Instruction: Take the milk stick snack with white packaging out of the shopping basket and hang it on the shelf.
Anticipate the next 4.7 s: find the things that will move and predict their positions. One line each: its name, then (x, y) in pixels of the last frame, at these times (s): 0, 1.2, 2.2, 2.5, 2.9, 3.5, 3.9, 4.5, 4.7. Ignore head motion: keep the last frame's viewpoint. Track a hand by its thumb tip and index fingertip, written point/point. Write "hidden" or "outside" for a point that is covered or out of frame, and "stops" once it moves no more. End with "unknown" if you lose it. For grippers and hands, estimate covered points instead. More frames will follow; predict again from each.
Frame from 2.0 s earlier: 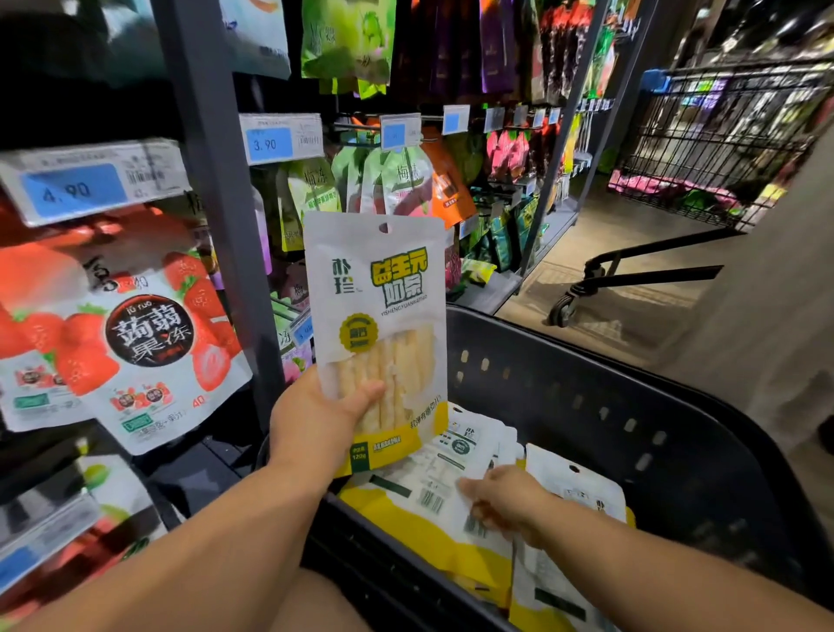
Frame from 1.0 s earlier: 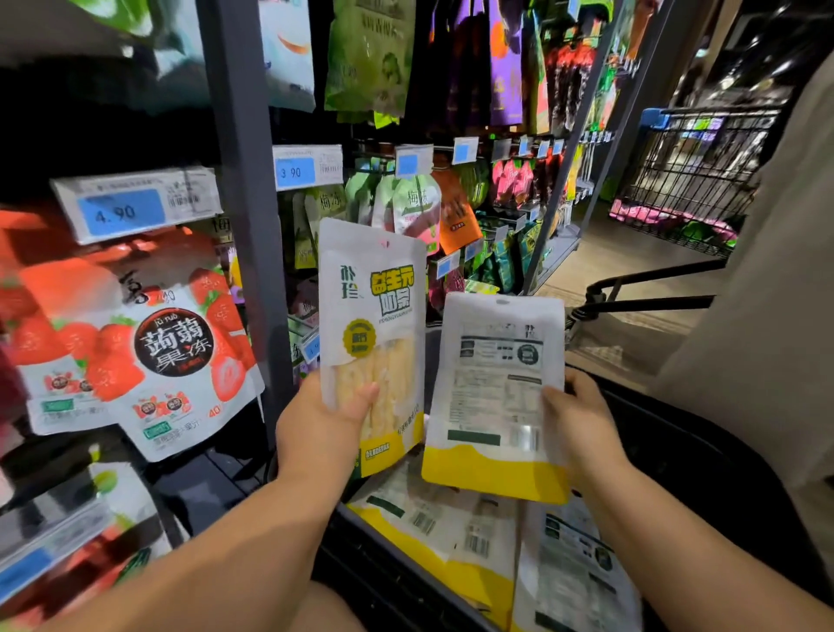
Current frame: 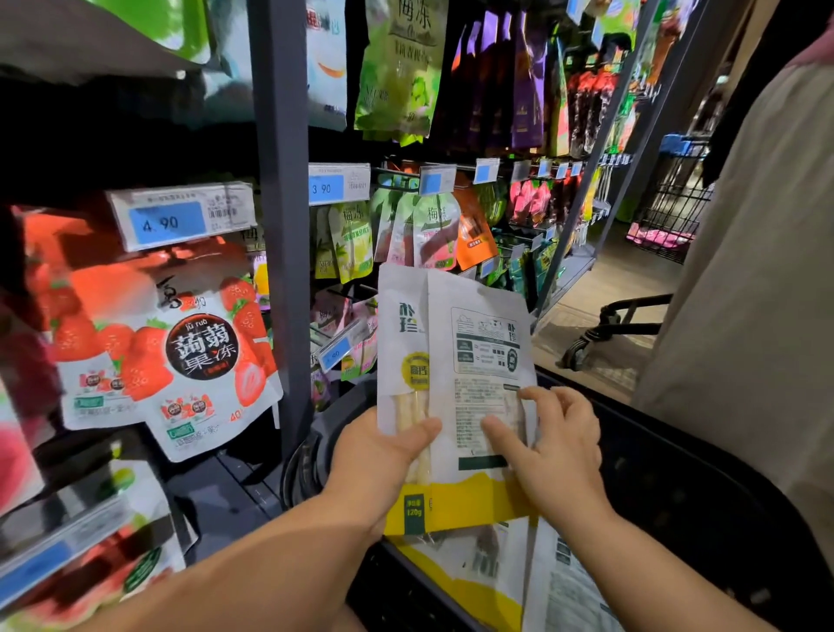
white and yellow milk stick pouch: (407, 395) (405, 374) outside hidden hidden hidden hidden hidden hidden
white and yellow milk stick pouch: (480, 397) (509, 370) (33, 434) outside hidden hidden hidden hidden hidden
left hand: (435, 425)/(436, 408) (405, 401)/(393, 396) outside unknown
right hand: (484, 415)/(513, 393) (538, 385)/(515, 388) (49, 547)/(103, 424) outside unknown

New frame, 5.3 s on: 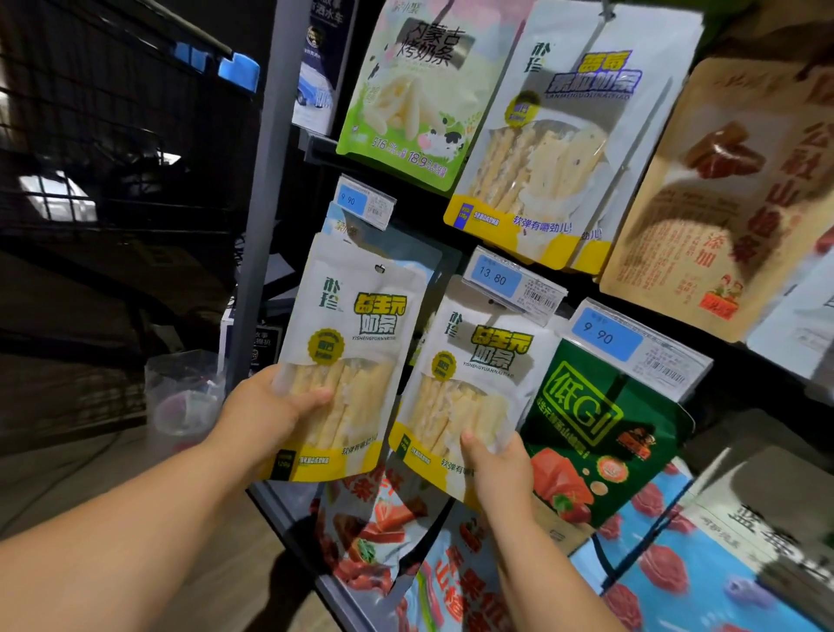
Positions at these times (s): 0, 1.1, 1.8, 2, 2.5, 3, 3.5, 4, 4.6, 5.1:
white and yellow milk stick pouch: (349, 361) (437, 412) (460, 394) (462, 389) (470, 384) (459, 373) hidden hidden hidden hidden
white and yellow milk stick pouch: (472, 394) (521, 332) hidden hidden hidden hidden hidden hidden hidden hidden
left hand: (333, 387)/(322, 375) (395, 433)/(378, 432) (414, 412)/(393, 412) (414, 412)/(399, 409) (424, 410)/(398, 411) (528, 467)/(513, 458) outside unknown
right hand: (465, 429)/(480, 423) (431, 472)/(449, 449) (444, 448)/(462, 440) (460, 446)/(467, 438) (473, 441)/(483, 452) (568, 507)/(569, 533) outside unknown

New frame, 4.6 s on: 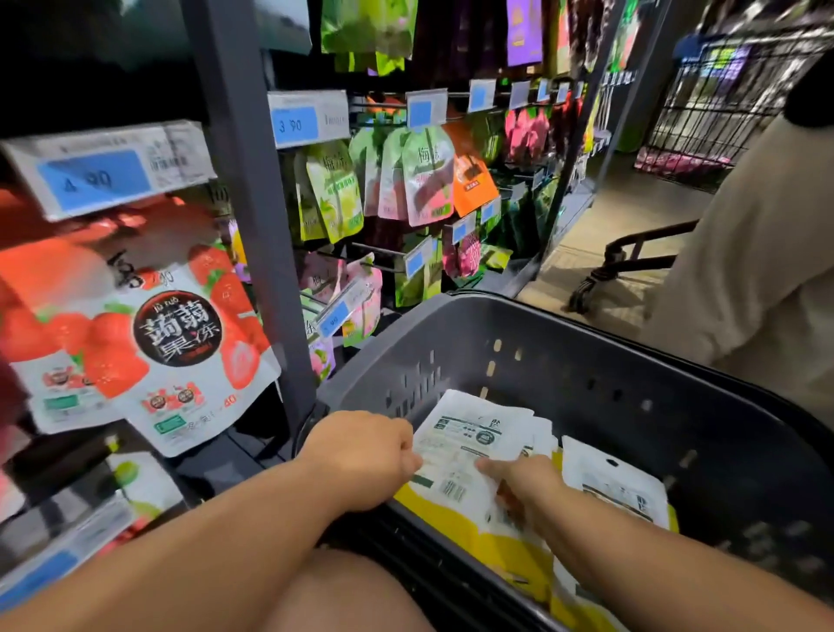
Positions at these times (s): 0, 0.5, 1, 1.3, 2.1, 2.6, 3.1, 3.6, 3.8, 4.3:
white and yellow milk stick pouch: (463, 463) (513, 423) (520, 417) (505, 383) (559, 373) (530, 369) (468, 348) (463, 359) stops
white and yellow milk stick pouch: (612, 515) (612, 515) (612, 515) (612, 515) (612, 515) (612, 515) (612, 515) (612, 515) (612, 515) (641, 595)
left hand: (421, 443)/(398, 451) (428, 443)/(392, 435) (488, 412)/(489, 398) (486, 405)/(480, 381) (565, 455)/(555, 391) (489, 404)/(441, 376) (457, 400)/(459, 384) (448, 410)/(445, 392) stops
right hand: (472, 468)/(486, 479) (533, 417)/(523, 408) (562, 388)/(536, 376) (521, 409)/(571, 357) (550, 408)/(537, 364) (583, 370)/(547, 364) (567, 402)/(554, 433) (545, 497)/(597, 491) (545, 497)/(598, 489) (558, 499)/(574, 513)

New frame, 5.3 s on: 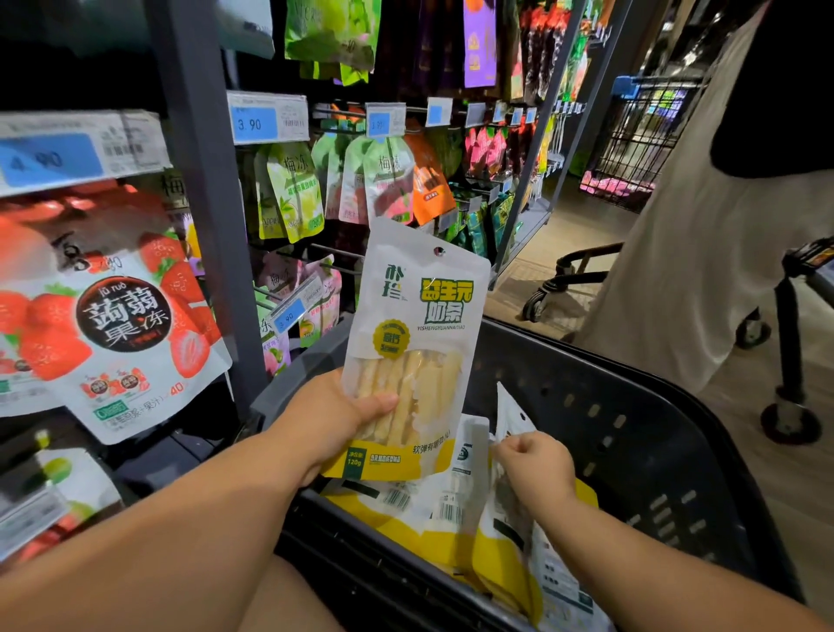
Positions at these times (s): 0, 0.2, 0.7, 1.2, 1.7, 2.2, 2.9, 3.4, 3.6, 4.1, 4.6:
white and yellow milk stick pouch: (412, 354) (410, 353) (386, 320) outside hidden hidden hidden hidden hidden hidden hidden
white and yellow milk stick pouch: (511, 508) (504, 479) (547, 317) (163, 247) hidden hidden hidden hidden hidden hidden hidden
left hand: (395, 400)/(392, 385) (395, 398)/(392, 385) (396, 369)/(385, 356) (176, 366)/(171, 358) unknown
right hand: (503, 452)/(522, 469) (501, 429)/(521, 457) (617, 313)/(610, 326) (376, 219)/(364, 243) unknown

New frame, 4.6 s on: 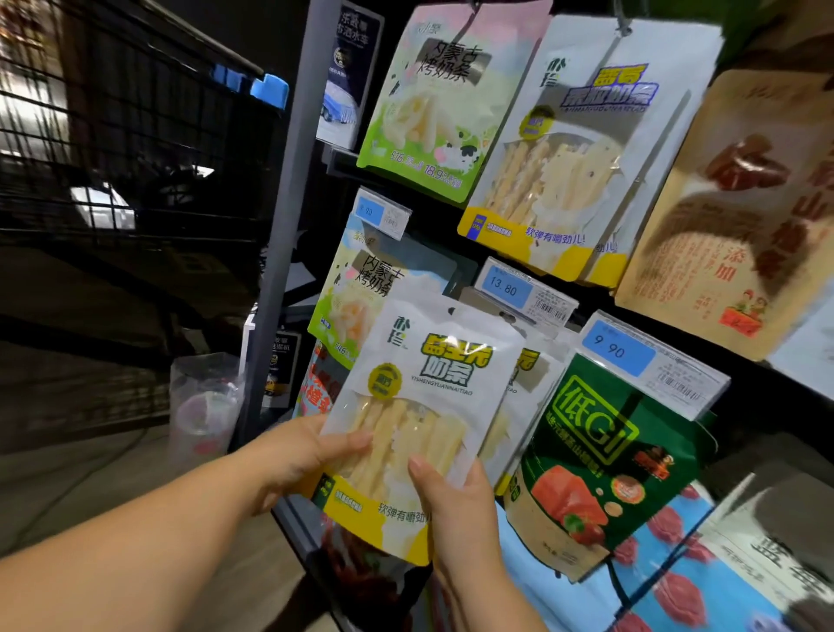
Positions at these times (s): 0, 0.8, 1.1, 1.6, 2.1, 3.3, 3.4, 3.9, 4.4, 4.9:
white and yellow milk stick pouch: (417, 420) (461, 399) (471, 396) (472, 404) hidden hidden hidden hidden hidden hidden
left hand: (386, 445)/(380, 436) (407, 420)/(387, 421) (430, 393)/(403, 412) (587, 488)/(560, 476) outside unknown
right hand: (398, 449)/(436, 429) (456, 438)/(468, 436) (481, 464)/(492, 486) (615, 538)/(623, 573) unknown

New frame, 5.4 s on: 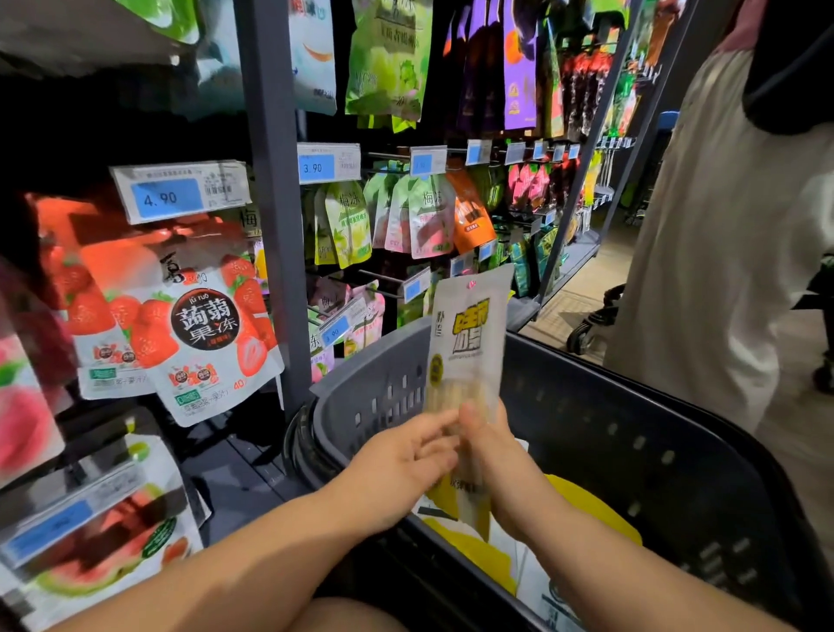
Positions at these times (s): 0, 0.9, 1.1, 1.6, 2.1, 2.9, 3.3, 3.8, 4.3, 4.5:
white and yellow milk stick pouch: (467, 391) (439, 366) (410, 359) (397, 358) (381, 351) (385, 364) (390, 370) (418, 376) (420, 373) (407, 358)
white and yellow milk stick pouch: (476, 541) (476, 541) (476, 541) (466, 504) (505, 406) (507, 344) (482, 358) (482, 350) (486, 360) (504, 342)
left hand: (451, 456)/(467, 410) (421, 412)/(405, 403) (407, 399)/(391, 398) (399, 403)/(373, 399) (392, 391)/(370, 384) (431, 398)/(417, 372) (425, 405)/(422, 380) (442, 403)/(433, 383) (442, 402)/(433, 388) (411, 381)/(403, 375)
right hand: (454, 398)/(452, 375) (508, 388)/(483, 417) (492, 475)/(506, 493) (476, 532)/(486, 534) (532, 407)/(531, 408) (531, 371)/(527, 372) (476, 408)/(506, 366) (436, 414)/(474, 357) (480, 406)/(460, 386) (513, 387)/(493, 370)

